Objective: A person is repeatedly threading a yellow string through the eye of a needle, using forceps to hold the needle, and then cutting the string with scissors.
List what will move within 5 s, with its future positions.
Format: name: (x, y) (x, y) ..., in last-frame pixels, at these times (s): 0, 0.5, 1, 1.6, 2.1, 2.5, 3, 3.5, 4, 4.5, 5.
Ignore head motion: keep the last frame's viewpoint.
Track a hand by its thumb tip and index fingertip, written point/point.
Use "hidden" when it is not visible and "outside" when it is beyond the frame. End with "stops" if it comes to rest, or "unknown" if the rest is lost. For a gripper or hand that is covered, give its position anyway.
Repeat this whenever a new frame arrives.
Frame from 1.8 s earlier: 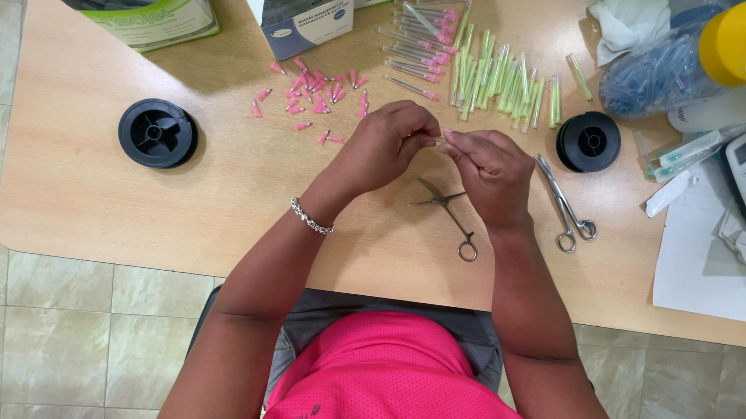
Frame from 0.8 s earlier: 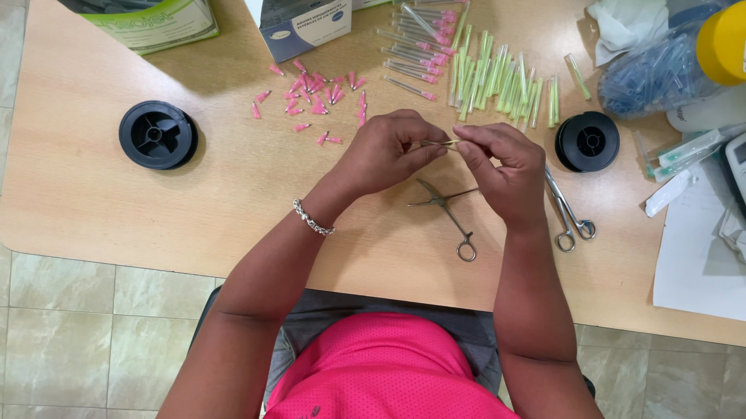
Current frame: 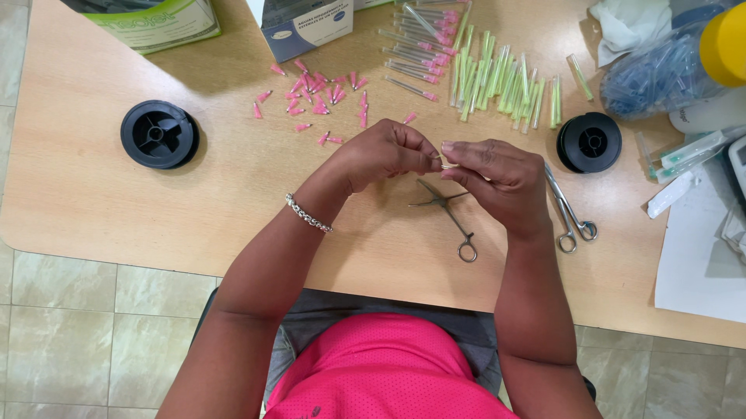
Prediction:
right hand: (442, 170)/(446, 152) (437, 167)/(442, 156) (446, 169)/(453, 154) (443, 170)/(449, 166) (443, 171)/(449, 156) (439, 166)/(446, 167) (448, 163)/(455, 151) (449, 158)/(454, 163) (445, 163)/(450, 152) (457, 157)/(463, 150) (455, 160)/(465, 154)

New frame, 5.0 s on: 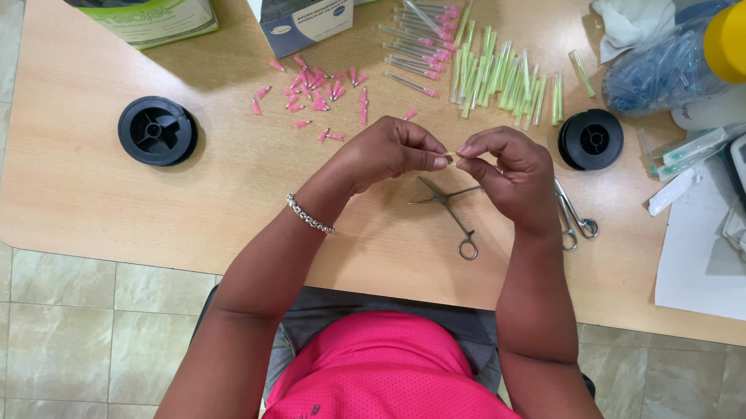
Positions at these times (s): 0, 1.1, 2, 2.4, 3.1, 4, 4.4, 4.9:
clear plastic needle cap: hidden hidden (417, 169) (421, 163) (430, 127) (559, 98) (568, 100) (568, 100)
clear plastic needle cap: (409, 83) (409, 83) (409, 83) (409, 83) (409, 83) hidden hidden (485, 105)
coiled yellow string: (452, 155) (451, 160) (451, 147) (452, 141) (435, 110) hidden hidden hidden
left hand: (443, 167)/(444, 158) (445, 162)/(446, 158) (449, 156)/(449, 146) (451, 150)/(451, 140) (436, 117)/(440, 111) (420, 104)/(425, 91) (451, 120)/(455, 107) (397, 92)/(389, 69)
right hand: (458, 158)/(468, 152) (455, 166)/(465, 167) (450, 148)/(461, 152) (454, 141)/(467, 145) (442, 136)/(461, 130) (536, 107)/(541, 110) (450, 123)/(455, 119) (511, 107)/(510, 95)

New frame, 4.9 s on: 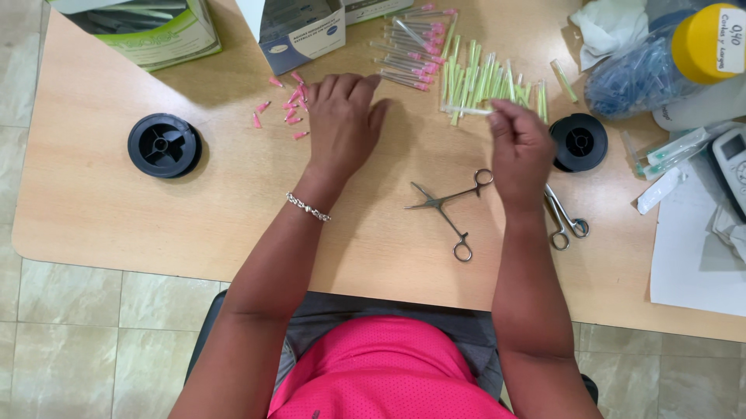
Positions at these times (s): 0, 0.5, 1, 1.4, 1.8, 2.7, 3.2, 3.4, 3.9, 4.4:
black spool of yellow-green string: (579, 142) (579, 142) (579, 142) (579, 142) (579, 142) (573, 127) (550, 89) (558, 108) (562, 110) (530, 115)
needle with pink hub: hidden hidden (453, 147) hidden hidden (434, 165) stops
left hand: (386, 102)/(377, 81) (433, 148)/(437, 143) (442, 145)/(449, 151) (442, 151)/(441, 154) (400, 123)/(408, 120) (421, 135)/(421, 129) (418, 134)/(419, 132) (418, 136)/(418, 132) (456, 153)/(452, 123) (498, 125)/(504, 122)
right hand: (493, 112)/(491, 101) (448, 134)/(452, 138) (470, 127)/(478, 124) (460, 133)/(460, 129) (472, 134)/(467, 130) (565, 153)/(607, 114) (520, 118)/(556, 91) (533, 108)/(569, 116) (551, 124)/(604, 77) (485, 133)/(552, 86)

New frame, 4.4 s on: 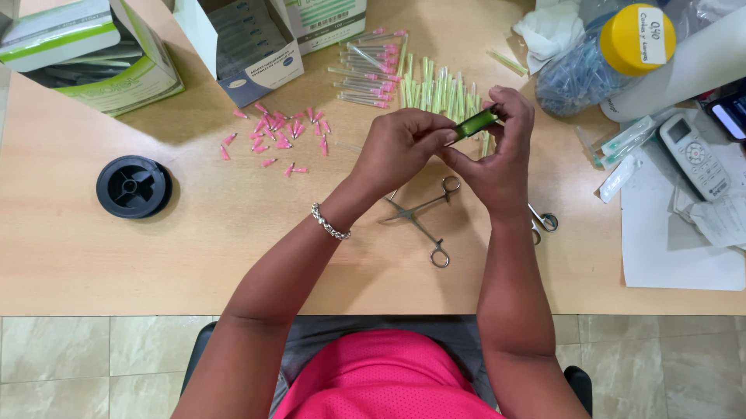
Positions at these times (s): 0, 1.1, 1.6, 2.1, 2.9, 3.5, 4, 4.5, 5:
black spool of yellow-green string: (476, 122) (597, 137) (565, 276) (570, 213) (577, 166) (540, 152) stops
left hand: (450, 135)/(455, 131) (104, 58)/(110, 78) unknown
right hand: (439, 143)/(491, 94) (570, 161)/(566, 130) (522, 263)/(562, 227) (522, 211)/(547, 200) (544, 165)/(576, 166) (552, 178)/(577, 174) (535, 240)/(537, 219) (541, 260)/(546, 251) (531, 250)/(518, 248)

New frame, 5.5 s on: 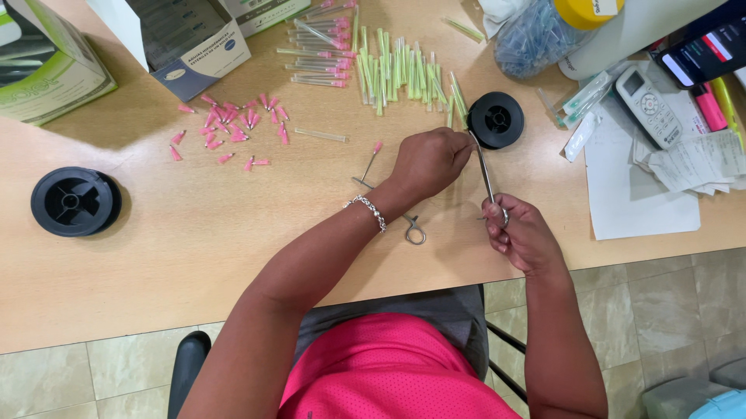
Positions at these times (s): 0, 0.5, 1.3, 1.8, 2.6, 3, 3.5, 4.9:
steel scissors: (487, 185) (510, 191) (490, 190) stops
needle with pink hub: (372, 161) hidden hidden hidden (334, 116) (337, 116) (338, 115) (345, 120)
length of yellow string: (470, 132) hidden hidden (430, 131) (362, 137) (363, 138) (364, 137) (359, 133)
left hand: (470, 145)/(467, 150) (422, 99)/(442, 102) (383, 125)/(360, 95) (357, 130)/(359, 131) (305, 96)/(312, 96) (307, 96)/(312, 96) (308, 96)/(313, 96) (317, 99)/(317, 96)
right hand: (491, 203)/(485, 213) (527, 215)/(522, 202) (459, 75)/(463, 78) (473, 74)/(474, 78) (373, 136)/(374, 136) (377, 137)/(374, 139) (379, 136)/(375, 140) (356, 136)/(358, 122)

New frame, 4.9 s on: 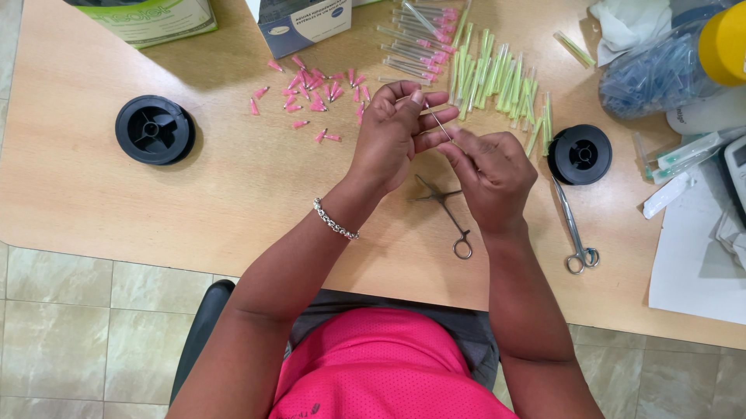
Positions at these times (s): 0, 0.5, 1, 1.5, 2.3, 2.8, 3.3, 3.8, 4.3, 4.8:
needle with pink hub: (435, 118) (415, 101) (419, 107) (407, 96) (420, 108) (444, 176) (447, 163) stops
length of yellow string: (450, 136) (436, 133) (425, 143) (429, 126) hidden hidden hidden (430, 156) (482, 132) (426, 198)
left hand: (416, 91)/(415, 87) (397, 77)/(394, 75) (399, 80)/(393, 75) (385, 73)/(379, 69) (414, 86)/(379, 48) (460, 151)/(456, 101) (455, 140)/(461, 142) stops
right hand: (447, 139)/(455, 126) (440, 147)/(452, 147) (426, 164)/(457, 138) (429, 150)/(428, 146) (432, 161)/(465, 134) (484, 133)/(485, 134) (634, 112)/(637, 114) (475, 132)/(472, 133) (591, 112)/(588, 113) (459, 141)/(462, 127)

